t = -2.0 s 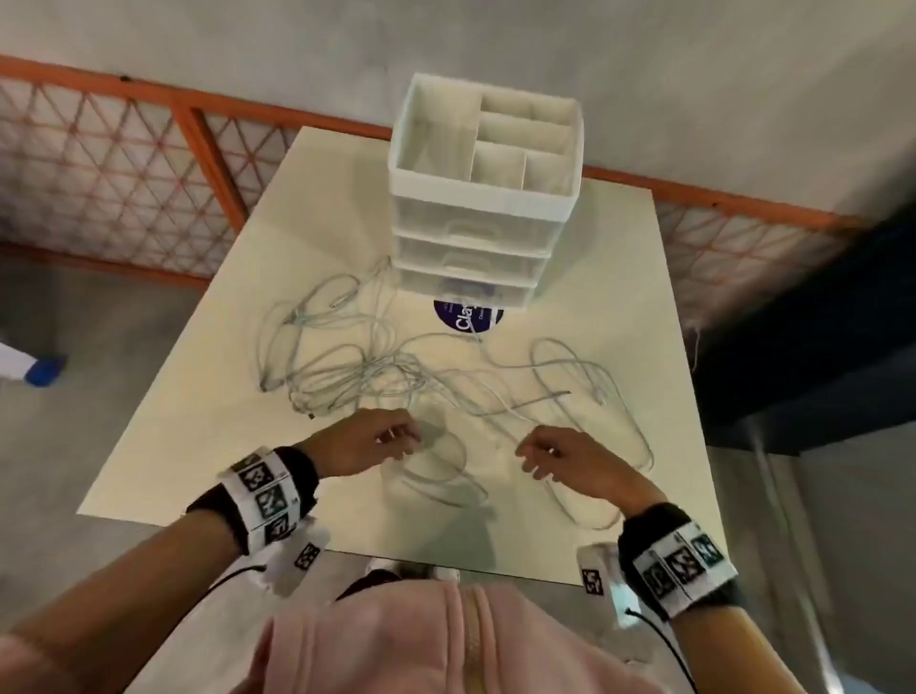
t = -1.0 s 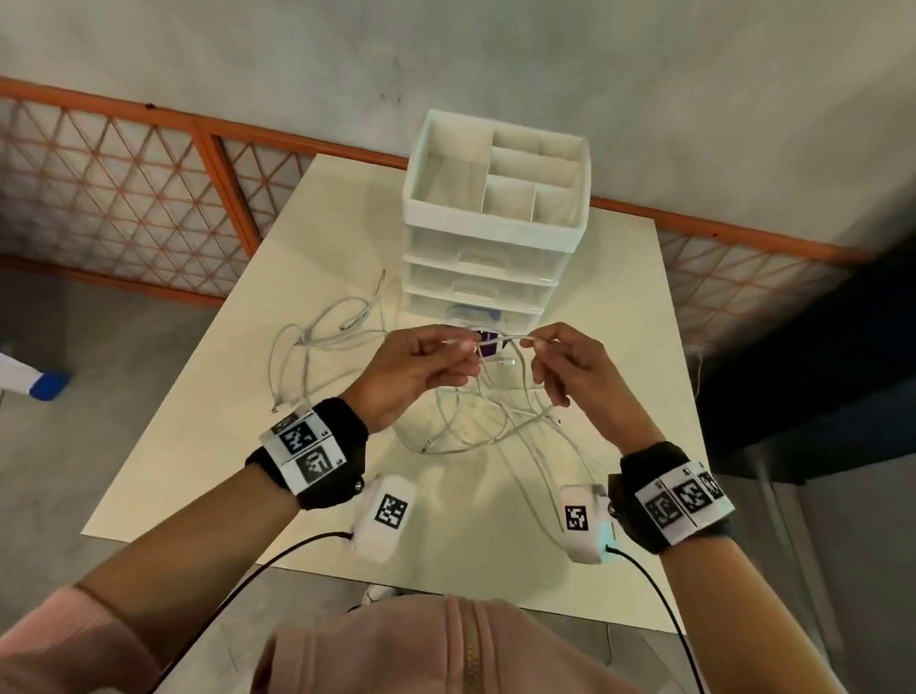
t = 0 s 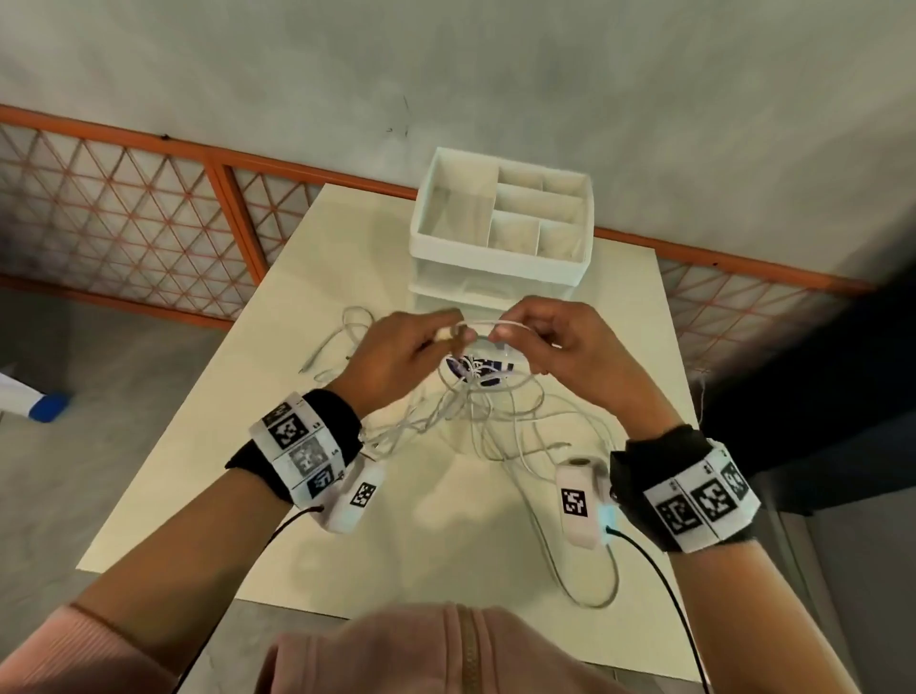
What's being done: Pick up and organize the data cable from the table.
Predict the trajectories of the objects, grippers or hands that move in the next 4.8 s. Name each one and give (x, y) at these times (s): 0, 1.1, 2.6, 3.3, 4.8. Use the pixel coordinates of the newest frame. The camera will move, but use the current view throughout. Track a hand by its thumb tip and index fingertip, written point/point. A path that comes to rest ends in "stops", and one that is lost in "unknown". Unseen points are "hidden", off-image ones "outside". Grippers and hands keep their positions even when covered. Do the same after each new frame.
bunch of white data cables: (475, 408) (478, 412) (464, 435) (474, 429) (475, 420)
left hand: (471, 332)/(460, 349) (450, 308)/(427, 326) (365, 479)/(327, 461) (409, 403)/(406, 419) (449, 409)/(430, 384)
right hand: (499, 331)/(494, 342) (492, 352)/(505, 361) (563, 466)/(533, 462) (535, 469)/(536, 466) (458, 381)/(466, 382)

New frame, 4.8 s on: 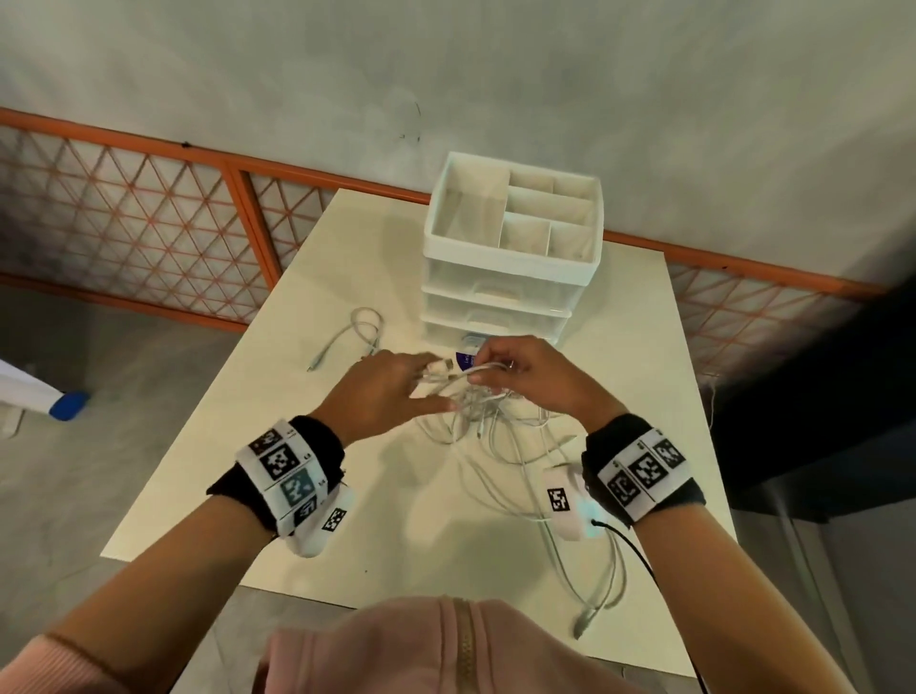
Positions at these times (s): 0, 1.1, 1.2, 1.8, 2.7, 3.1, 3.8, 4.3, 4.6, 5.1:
bunch of white data cables: (487, 415) (493, 413) (494, 421) (496, 414) (498, 407) (496, 423) (487, 424) (469, 459) (455, 454) (479, 452)
left hand: (462, 404)/(443, 380) (427, 376)/(397, 322) (471, 399)/(454, 336) (407, 353)/(385, 376) (345, 362)/(313, 345) (473, 370)/(468, 371) (407, 477)/(366, 495) (397, 420)/(374, 427) (381, 370)/(374, 390) (430, 354)/(435, 371)
right hand: (470, 376)/(478, 378) (515, 368)/(522, 380) (483, 376)/(486, 385) (586, 354)/(582, 368) (530, 340)/(541, 350) (470, 345)/(473, 344) (505, 488)/(520, 506) (422, 419)/(420, 407) (430, 372)/(422, 382) (460, 357)/(459, 356)

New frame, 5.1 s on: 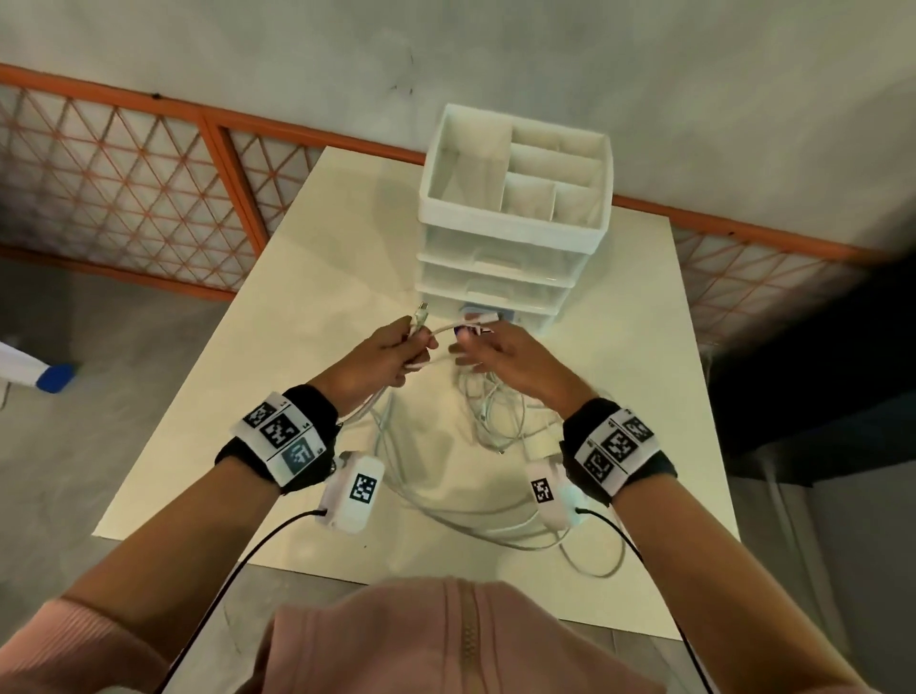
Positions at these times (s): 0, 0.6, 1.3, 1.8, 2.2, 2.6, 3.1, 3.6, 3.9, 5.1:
bunch of white data cables: (479, 429) (477, 435) (493, 434) (488, 426) (487, 429) (488, 423) (482, 418) (481, 446) (469, 441) (465, 442)
left hand: (428, 328)/(433, 346) (422, 300)/(431, 322) (464, 343)/(455, 360) (377, 336)/(354, 329) (465, 306)/(438, 296) (392, 284)/(402, 302) (398, 334)/(390, 345) (379, 413)/(359, 413) (387, 390)/(362, 399) (404, 260)/(416, 289)
right hand: (459, 331)/(458, 329) (443, 336)/(447, 335) (489, 301)/(489, 338) (559, 271)/(551, 283) (462, 320)/(469, 322) (502, 323)/(518, 347) (575, 237)/(559, 234) (559, 455)/(553, 460) (532, 457)/(527, 453) (454, 384)/(452, 399)

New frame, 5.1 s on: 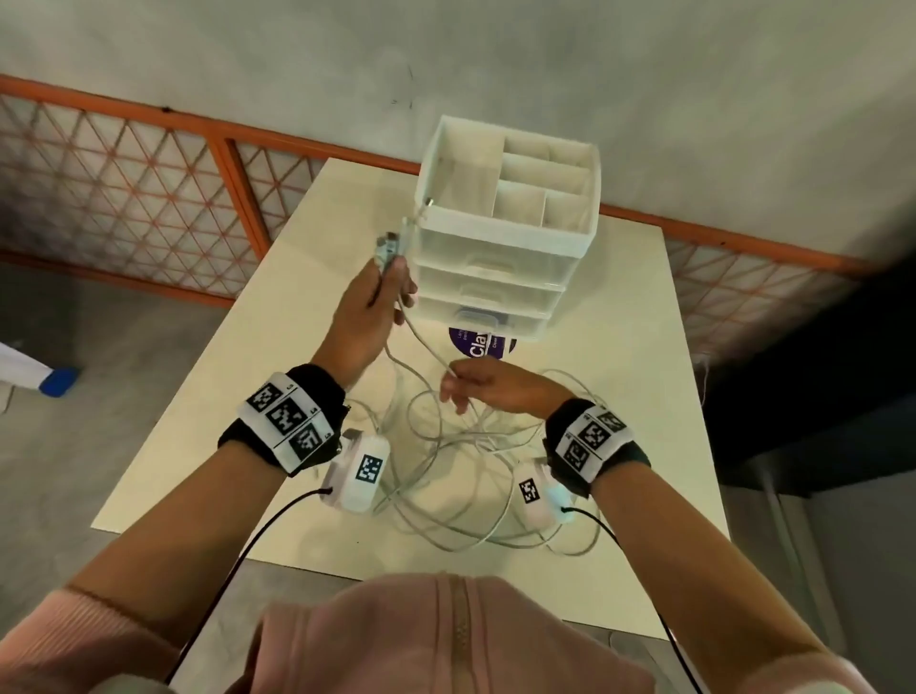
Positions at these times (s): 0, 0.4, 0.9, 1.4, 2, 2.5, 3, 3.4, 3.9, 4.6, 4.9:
bunch of white data cables: (455, 436) (467, 417) (472, 418) (465, 417) (474, 413) (464, 403) (473, 403) (475, 408) (466, 421) (429, 425) (461, 416)
left hand: (397, 259)/(408, 287) (390, 272)/(389, 288) (465, 283)/(466, 305) (385, 297)/(391, 326) (456, 301)/(449, 328) (417, 311)/(389, 342) (409, 362)/(363, 377) (403, 376)/(368, 394) (391, 458)/(379, 447) (382, 368)/(337, 374) (381, 367)/(338, 378)
right hand: (446, 381)/(444, 397) (510, 362)/(511, 367) (465, 319)/(475, 343) (523, 343)/(511, 362) (493, 303)/(485, 316) (550, 340)/(540, 349) (610, 291)/(588, 308) (581, 262)/(577, 280) (521, 408)/(523, 412) (467, 328)/(463, 341) (514, 296)/(523, 307)

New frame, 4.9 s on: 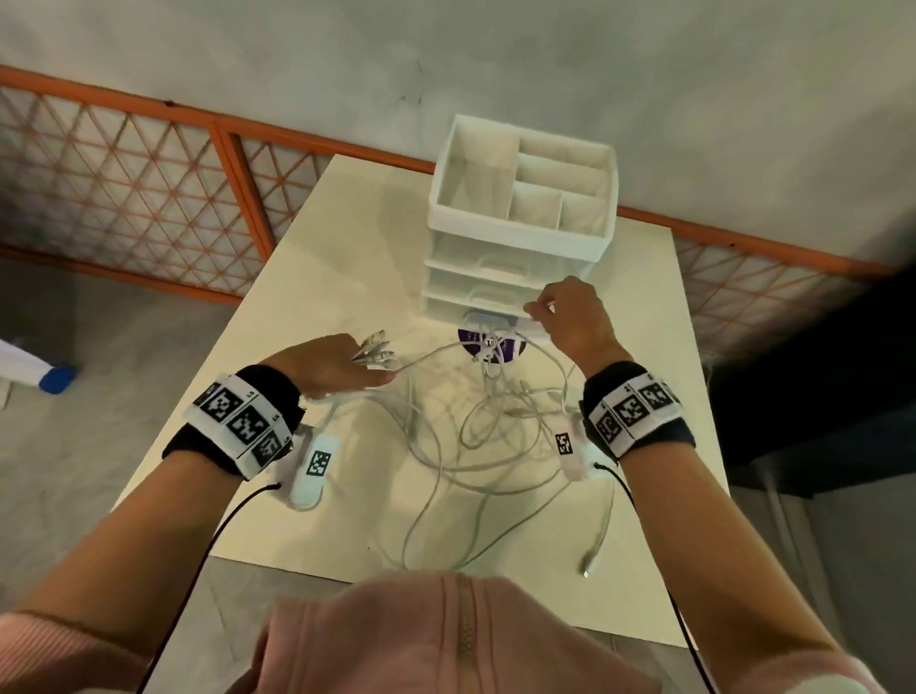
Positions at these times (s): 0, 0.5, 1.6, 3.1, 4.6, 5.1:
bunch of white data cables: (475, 422) (466, 425) (486, 429) (493, 448) stops
left hand: (395, 372)/(352, 384) (429, 341)/(391, 351) (489, 336)/(469, 333) (478, 403)/(455, 400) (479, 357)/(442, 369) (491, 329)/(466, 342)
right hand: (529, 300)/(538, 312) (516, 299)/(505, 299) (537, 335)/(531, 345) (534, 385)/(558, 414) (554, 366)/(557, 329) (526, 322)/(532, 312)

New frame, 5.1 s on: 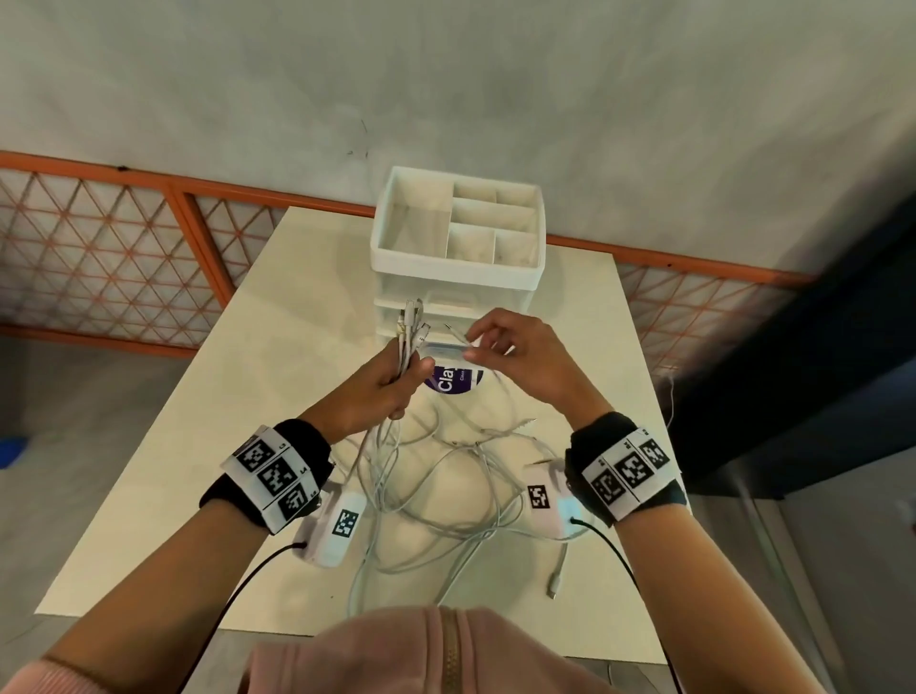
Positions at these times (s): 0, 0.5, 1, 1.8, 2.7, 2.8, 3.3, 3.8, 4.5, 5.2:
bunch of white data cables: (441, 469) (429, 471) (421, 466) (434, 461) stops
left hand: (432, 361)/(408, 375) (423, 337)/(435, 341) (312, 274)/(326, 287) (409, 310)/(410, 343) (430, 325)/(430, 349) (434, 330)/(434, 350) (433, 326)/(432, 345) (440, 334)/(437, 347) (444, 332)/(453, 341) (436, 337)/(447, 341)
right hand: (464, 351)/(469, 341) (449, 311)/(435, 341) (493, 357)/(521, 389) (481, 386)/(478, 385) (457, 307)/(459, 310) (460, 306)/(460, 308) (462, 301)/(465, 294) (469, 310)/(482, 293) (473, 292)/(464, 296) (451, 306)/(451, 293)

